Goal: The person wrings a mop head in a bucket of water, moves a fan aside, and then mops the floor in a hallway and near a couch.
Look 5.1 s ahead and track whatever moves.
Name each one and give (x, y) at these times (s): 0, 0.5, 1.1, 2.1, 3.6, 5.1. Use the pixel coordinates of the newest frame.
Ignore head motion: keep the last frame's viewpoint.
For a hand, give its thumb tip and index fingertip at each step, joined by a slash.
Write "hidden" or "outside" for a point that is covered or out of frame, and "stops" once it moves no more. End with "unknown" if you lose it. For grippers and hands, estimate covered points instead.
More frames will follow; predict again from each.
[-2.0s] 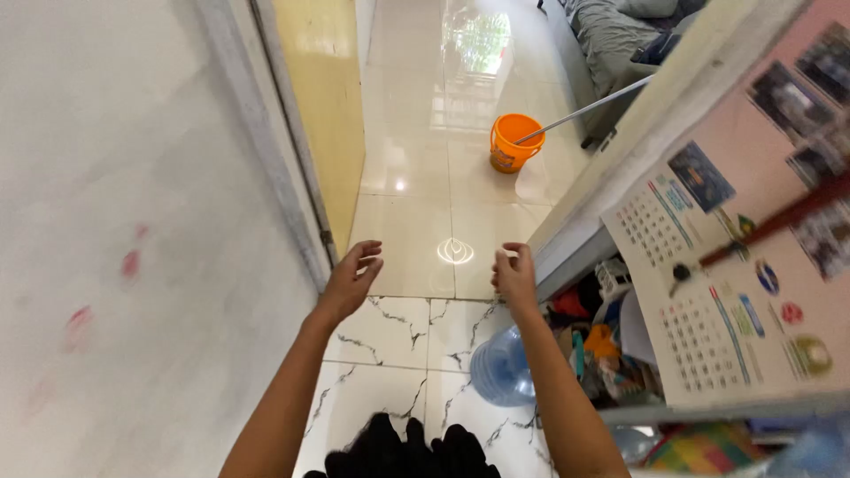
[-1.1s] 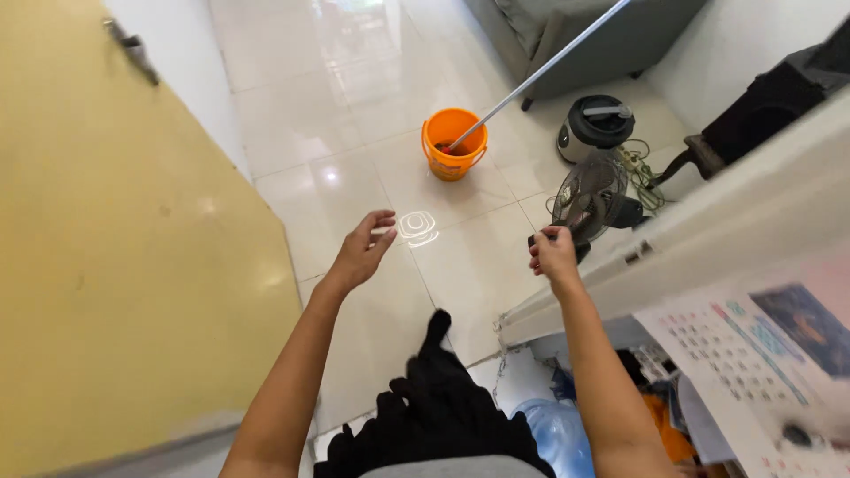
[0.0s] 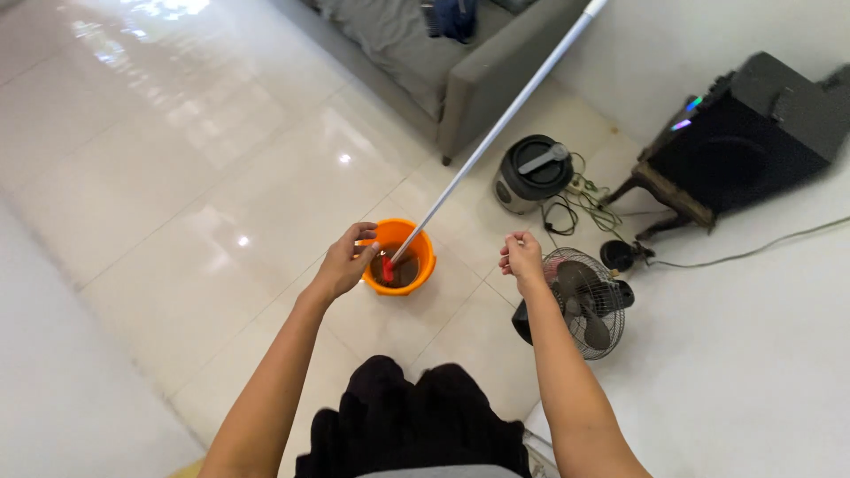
string mop with red head and pale handle: (485, 146) (485, 146) (530, 145) (371, 43) (316, 172) (386, 222)
left hand: (375, 246)/(374, 228) (451, 175)/(446, 160) (456, 140)/(449, 132) (292, 132)/(283, 119) (332, 172)/(337, 139) (388, 242)/(391, 252)
right hand: (508, 237)/(507, 237) (547, 177)/(547, 177) (556, 116)/(565, 117) outside (318, 190)/(324, 187) (389, 192)/(387, 203)

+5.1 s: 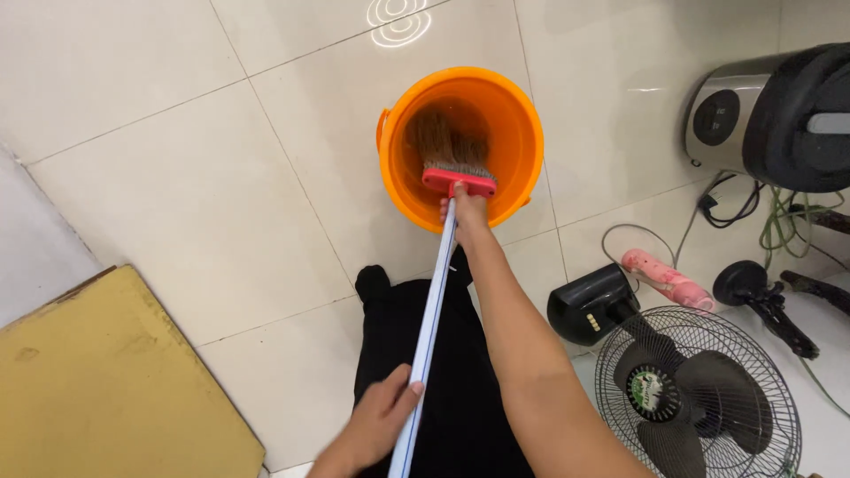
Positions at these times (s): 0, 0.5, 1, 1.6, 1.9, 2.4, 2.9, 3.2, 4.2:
string mop with red head and pale handle: (432, 312) (440, 319) (424, 336) (417, 347) (438, 328) (443, 307) (452, 302) (434, 311) (451, 329)
left hand: (420, 381)/(417, 390) (427, 174)/(487, 198) (430, 222)/(478, 225) (428, 247)/(466, 225) (438, 211)/(463, 213) (485, 202)/(436, 181) (466, 184)/(472, 201) (438, 191)/(479, 200) (479, 232)/(456, 216)
right hand: (458, 180)/(449, 193) (471, 244)/(446, 264) (475, 265)/(467, 242) (523, 156)/(498, 122) (472, 141)/(466, 145) (453, 144)/(456, 137) (433, 111)/(442, 109) (482, 159)/(450, 158) (467, 120)/(471, 140)

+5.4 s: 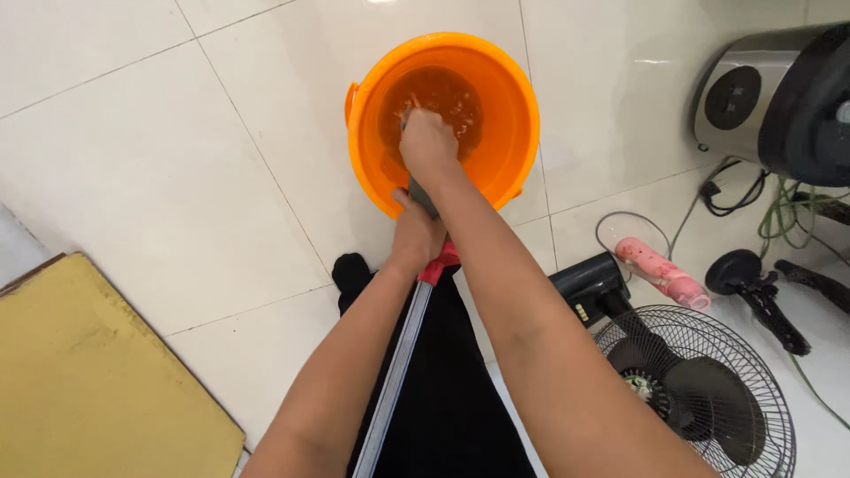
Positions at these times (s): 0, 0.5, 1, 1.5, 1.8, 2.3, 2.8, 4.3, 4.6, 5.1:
string mop with red head and pale handle: (416, 319) (416, 298) (441, 327) (410, 300) (401, 295) (390, 294) (328, 304) (386, 298) (397, 300) (413, 297)
orange plastic bucket: (444, 127) (444, 127) (444, 127) (444, 127) (444, 127) (444, 127) (463, 94) (377, 103) stops
black electric fan: (671, 378) (671, 378) (671, 378) (648, 281) (652, 286) (631, 326) (631, 326) (624, 190) (639, 187) (661, 174)
left hand: (457, 208)/(404, 195) (435, 170)/(432, 160) (477, 186)/(498, 203) (448, 194)/(460, 205) (429, 202)/(439, 203) (412, 199)/(426, 209) (339, 211)/(360, 225) (391, 220)/(405, 213) (402, 220)/(417, 215) (425, 215)/(438, 214)
right hand: (410, 123)/(413, 127) (451, 140)/(455, 133) (538, 216)/(567, 209) (539, 226)/(578, 219) (550, 227)/(592, 217) (503, 157)/(495, 146) (476, 109)/(478, 102) (530, 176)/(563, 161) (576, 180)/(580, 181) (556, 181)/(582, 185)

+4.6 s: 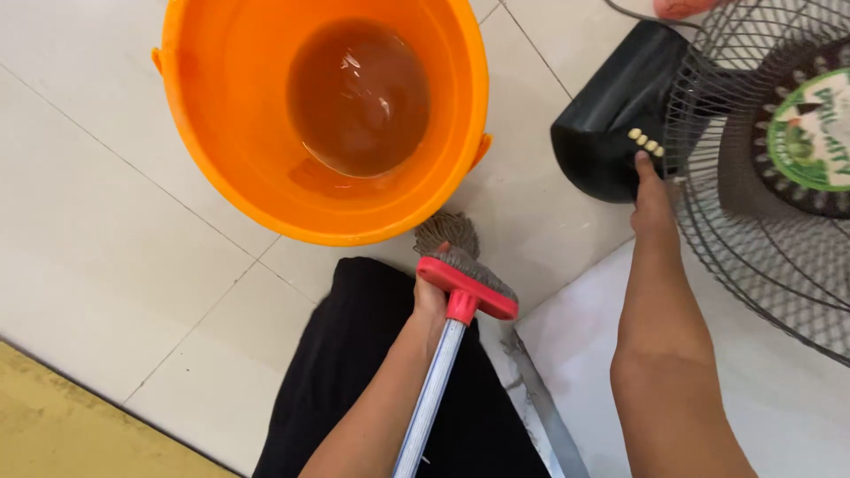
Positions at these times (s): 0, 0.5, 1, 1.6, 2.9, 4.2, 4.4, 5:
string mop with red head and pale handle: (445, 352) (465, 347) (445, 388) (432, 414) (428, 425) (384, 427) (398, 423) (407, 459)
orange plastic bucket: (327, 106) (327, 106) (327, 106) (327, 106) (327, 106) (486, 214) (523, 244) (510, 283)
black electric fan: (744, 146) (791, 118) (782, 109) (789, 105) (665, 83) (694, 71) stops
left hand: (432, 252)/(449, 242) (459, 242)/(475, 237) (450, 278)/(475, 286) (433, 305)/(460, 312) (419, 308)/(447, 313) (356, 311)/(391, 310) (373, 304)/(406, 305) (362, 341)/(396, 323)
right hand: (642, 156)/(645, 156) (618, 164)/(653, 160) (567, 154)/(543, 145) outside (688, 192)/(764, 154) (527, 275)/(535, 264) (560, 303)/(568, 296) outside

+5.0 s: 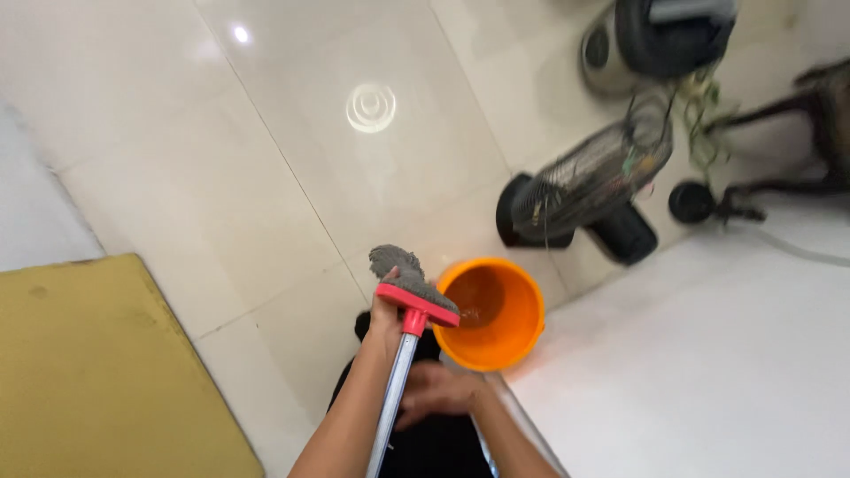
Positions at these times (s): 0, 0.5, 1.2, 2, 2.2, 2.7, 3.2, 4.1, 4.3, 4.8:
string mop with red head and pale handle: (401, 365) (315, 436) outside hidden hidden hidden hidden hidden hidden hidden
left hand: (392, 267)/(413, 268) (333, 446)/(344, 438) outside unknown
right hand: (409, 403)/(388, 384) (334, 412)/(309, 423) outside/(4, 233) outside unknown

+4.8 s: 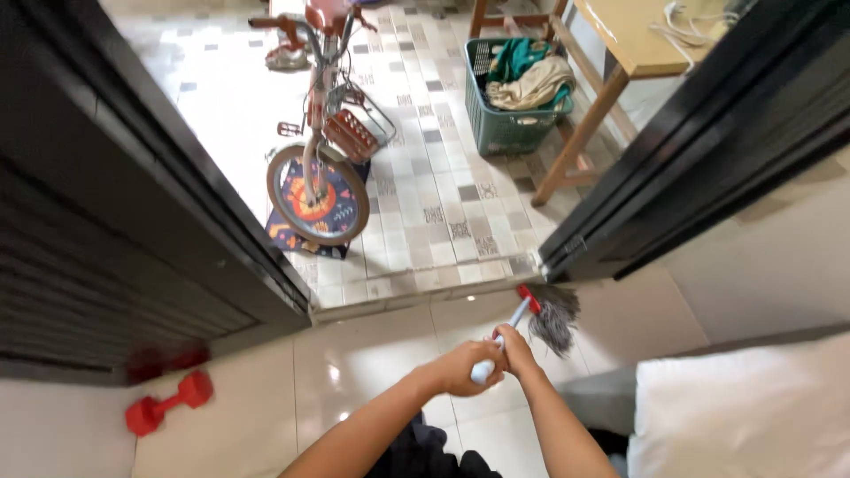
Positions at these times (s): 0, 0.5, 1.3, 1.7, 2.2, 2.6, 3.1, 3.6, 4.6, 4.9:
string mop with red head and pale handle: (505, 335) (499, 252) (645, 243) (667, 268) (633, 233) (562, 240) (645, 221) (684, 259) (691, 242) (660, 216)
left hand: (497, 379)/(496, 375) (540, 226)/(516, 234) (695, 248)/(683, 245) (677, 296)/(665, 293) (666, 214)/(643, 221) (680, 213)/(645, 219) (738, 194)/(711, 199) (690, 269)/(688, 266) (703, 251)/(694, 252) (715, 173)/(691, 179)
right hand: (485, 335)/(493, 337) (467, 267)/(469, 246) (601, 260)/(606, 265) (625, 286)/(633, 291) (594, 241)/(596, 245) (519, 254)/(513, 244) (602, 236)/(603, 226) (636, 272)/(645, 279) (655, 257)/(662, 265) (619, 240)/(618, 240)

